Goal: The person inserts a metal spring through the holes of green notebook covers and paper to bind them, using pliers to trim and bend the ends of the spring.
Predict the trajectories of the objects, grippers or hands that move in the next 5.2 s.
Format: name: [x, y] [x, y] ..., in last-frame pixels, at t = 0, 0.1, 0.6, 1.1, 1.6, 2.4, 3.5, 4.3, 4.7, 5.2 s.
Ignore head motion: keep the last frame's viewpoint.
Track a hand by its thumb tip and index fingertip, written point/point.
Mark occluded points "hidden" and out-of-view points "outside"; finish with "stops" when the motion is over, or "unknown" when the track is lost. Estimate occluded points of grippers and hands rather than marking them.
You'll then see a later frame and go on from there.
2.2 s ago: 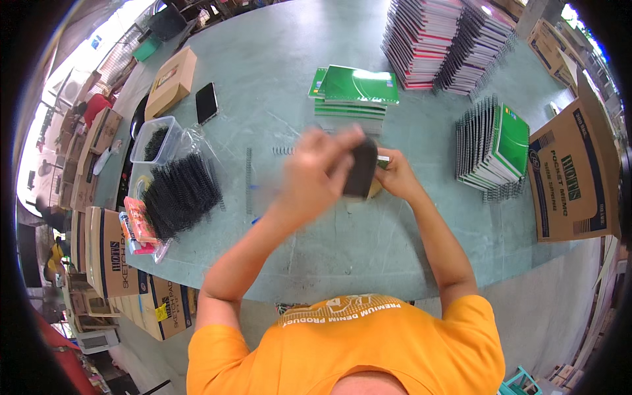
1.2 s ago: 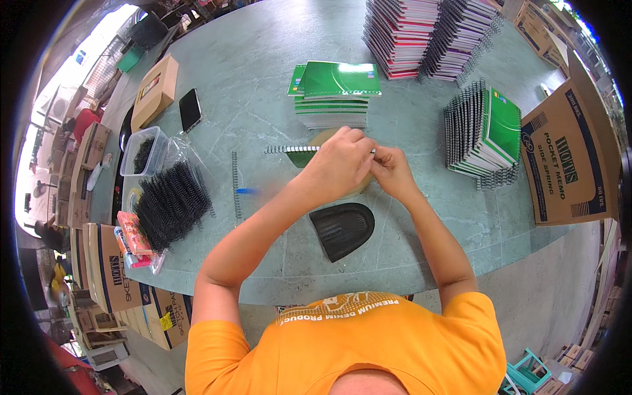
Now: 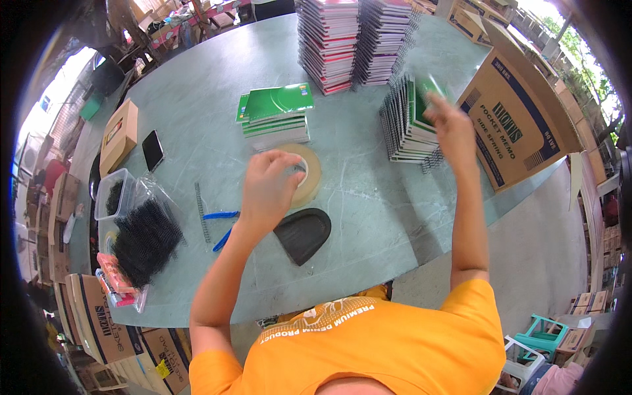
black rubber pad: [303, 234] [303, 234] [303, 234] [303, 234] [303, 234] [303, 234] [291, 218] [263, 180] [289, 195] [307, 224]
green notebook: [279, 102] [279, 102] [279, 102] [278, 98] [274, 161] [277, 172] [284, 170] [292, 169] [286, 166] [281, 166]
black spiral spring: [201, 212] [201, 212] [201, 212] [201, 212] [163, 209] [227, 192] [227, 186] [252, 170] [265, 163] [270, 159]
left hand: [298, 176]/[295, 159] [301, 185]/[301, 169] [284, 196]/[285, 184] [215, 228]/[207, 225] [155, 190]/[155, 181] [243, 183]/[242, 180] [283, 225]/[276, 188] [249, 185]/[248, 158] [277, 192]/[289, 168] [294, 217]/[299, 195]
right hand: [435, 110]/[431, 89] [419, 126]/[422, 108] [394, 115]/[402, 99] [291, 119]/[281, 113] [281, 153]/[270, 147] [269, 175]/[264, 168] [296, 166]/[293, 156] [294, 169]/[287, 159] [301, 174]/[290, 163] [295, 172]/[285, 159]

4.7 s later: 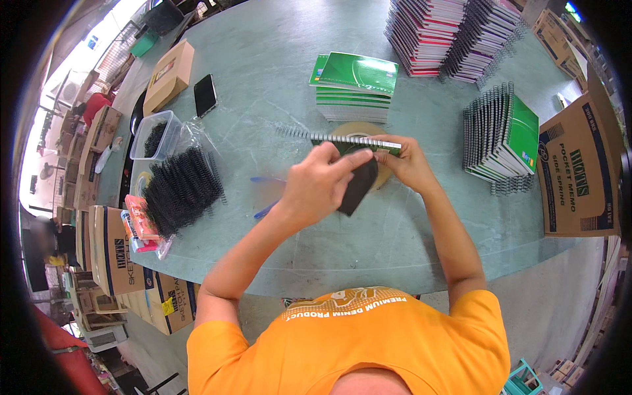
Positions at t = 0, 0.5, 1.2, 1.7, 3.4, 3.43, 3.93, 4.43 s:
black rubber pad: [357, 184] [365, 217] [362, 223] stops
green notebook: [357, 147] [353, 148] [346, 149] [351, 152] [367, 147] [362, 148] [537, 121] [519, 127]
black spiral spring: [336, 139] [342, 138] [333, 141] [332, 147] [364, 135] [357, 134] [553, 145] [532, 141]
left hand: [344, 177]/[365, 154] [355, 207]/[366, 185] [387, 161]/[392, 151] [373, 160]/[380, 150] [356, 154]/[356, 138] [348, 157]/[347, 139] [393, 194]/[399, 161] [374, 202]/[379, 176]
right hand: [371, 160]/[362, 145] [367, 158]/[358, 140] [377, 162]/[379, 167] [374, 162]/[371, 157] [384, 148]/[389, 148] [388, 146]/[392, 147] [539, 127]/[537, 114] [529, 124]/[541, 115]

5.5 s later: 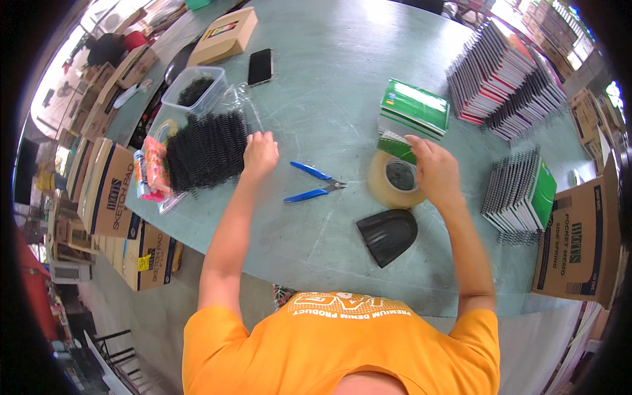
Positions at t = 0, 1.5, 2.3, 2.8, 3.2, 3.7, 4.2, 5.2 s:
blue-handled pliers: [316, 184] [316, 184] [316, 184] [316, 184] [316, 184] [316, 184] [316, 184] [336, 195]
green notebook: [400, 149] [389, 159] [412, 166] [413, 168] [411, 169] [400, 166] [396, 169] [410, 172]
black spiral spring: hidden [294, 138] hidden hidden [370, 158] [351, 156] [369, 142] [360, 143]
black spiral spring: hidden [296, 141] [281, 167] stops
black spiral spring: hidden [299, 137] [281, 169] stops
left hand: [273, 143]/[267, 133] [290, 147]/[288, 125] [363, 171]/[364, 150] [373, 177]/[373, 158] [376, 159]/[368, 159] [364, 159]/[357, 153] [379, 153]/[370, 148] [325, 199]/[331, 182]
right hand: [420, 155]/[410, 138] [392, 159]/[396, 145] [386, 162]/[392, 156] [384, 163]/[396, 156] [388, 162]/[387, 155] [383, 161]/[382, 151] [397, 151]/[394, 139] [410, 150]/[413, 143]

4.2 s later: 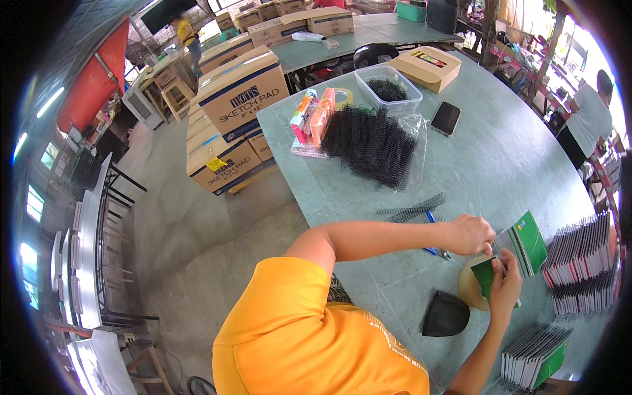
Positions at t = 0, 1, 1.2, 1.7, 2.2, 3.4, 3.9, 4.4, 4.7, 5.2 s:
black rubber pad: [444, 314] [444, 314] [444, 314] [444, 314] [444, 314] [444, 314] [443, 327] [492, 261] [484, 286] [481, 298]
blue-handled pliers: [434, 237] [441, 261] [462, 254] [510, 260] [514, 258] [473, 267] [456, 272] stops
green notebook: [489, 276] [496, 286] [494, 272] [499, 284] [499, 282] [503, 284] [496, 287] [501, 293] [501, 290] [502, 287]
black spiral spring: [489, 244] [482, 240] [485, 244] [494, 254] [487, 255] [482, 235] [477, 245] [489, 270] [484, 248] [491, 264]
left hand: [490, 257]/[485, 248] [424, 257]/[437, 248] [438, 260]/[440, 248] [480, 254]/[489, 241] [486, 256]/[496, 242] [444, 268]/[441, 252] [442, 319]/[460, 303] [476, 266]/[496, 260] [477, 275]/[493, 274] [478, 286]/[495, 280]
right hand: [499, 264]/[503, 255] [507, 270]/[511, 267] [497, 262]/[499, 262] [488, 265]/[493, 267] [482, 272]/[491, 268] [488, 266]/[494, 264] [487, 291]/[493, 284] [486, 293]/[493, 285] [480, 291]/[488, 281] [478, 293]/[489, 277]

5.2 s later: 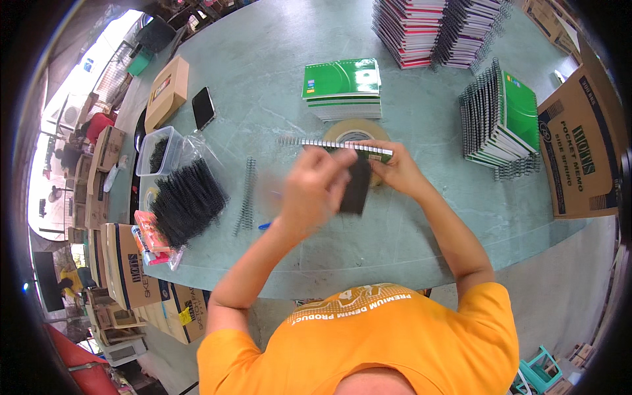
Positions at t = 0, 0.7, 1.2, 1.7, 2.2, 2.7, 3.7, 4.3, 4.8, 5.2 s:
black rubber pad: [354, 184] [339, 220] stops
green notebook: [354, 152] [360, 165] [338, 163] [362, 169] [547, 94] [523, 113] [517, 109] stops
green notebook: [342, 78] [342, 78] [342, 78] [342, 78] [342, 78] [342, 78] [347, 80] [378, 133] [362, 148] [348, 146]
black spiral spring: [334, 144] [352, 155] [327, 153] [352, 159] [545, 97] [495, 97] hidden hidden hidden hidden
left hand: [340, 178]/[343, 156] [356, 161]/[353, 147] [386, 168]/[391, 156] [335, 172]/[338, 156] [344, 159]/[337, 115] [347, 177]/[350, 147] [361, 165]/[354, 145] [364, 155]/[359, 137] [360, 159]/[352, 145] [350, 157]/[344, 148]
right hand: [358, 172]/[349, 150] [370, 168]/[366, 158] [380, 167]/[377, 165] [376, 170]/[375, 148] [519, 111]/[534, 81] [490, 122]/[501, 99] [366, 95]/[361, 85] [390, 146]/[393, 130] [382, 140]/[381, 135] [350, 150]/[348, 133]

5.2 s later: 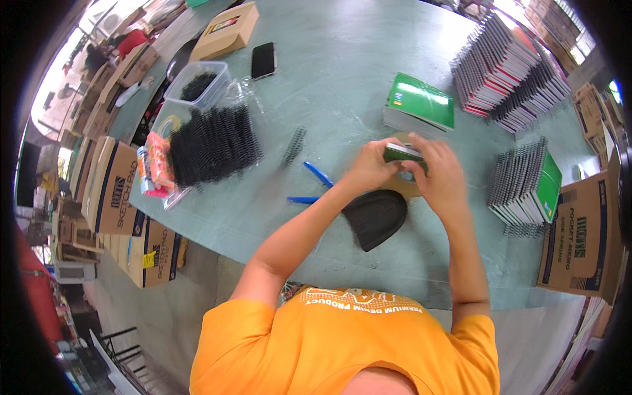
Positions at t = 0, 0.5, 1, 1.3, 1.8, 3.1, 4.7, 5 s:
black rubber pad: [376, 218] [376, 218] [376, 218] [376, 218] [376, 218] [395, 170] [395, 231] [395, 231]
black spiral spring: [290, 153] [266, 151] [326, 131] [348, 146] [364, 141] [350, 132] [415, 154] [397, 151]
left hand: [403, 166]/[400, 156] [279, 182]/[272, 179] [328, 132]/[330, 122] [354, 143]/[355, 134] [371, 142]/[365, 132] [370, 151]/[383, 128] [411, 161]/[420, 146] [428, 168]/[429, 155]
right hand: [410, 161]/[415, 145] [399, 148]/[401, 141] [391, 146]/[392, 138] [390, 150]/[390, 142] [389, 150]/[387, 142] [416, 166]/[414, 151] [426, 162]/[422, 148] [418, 171]/[413, 167]

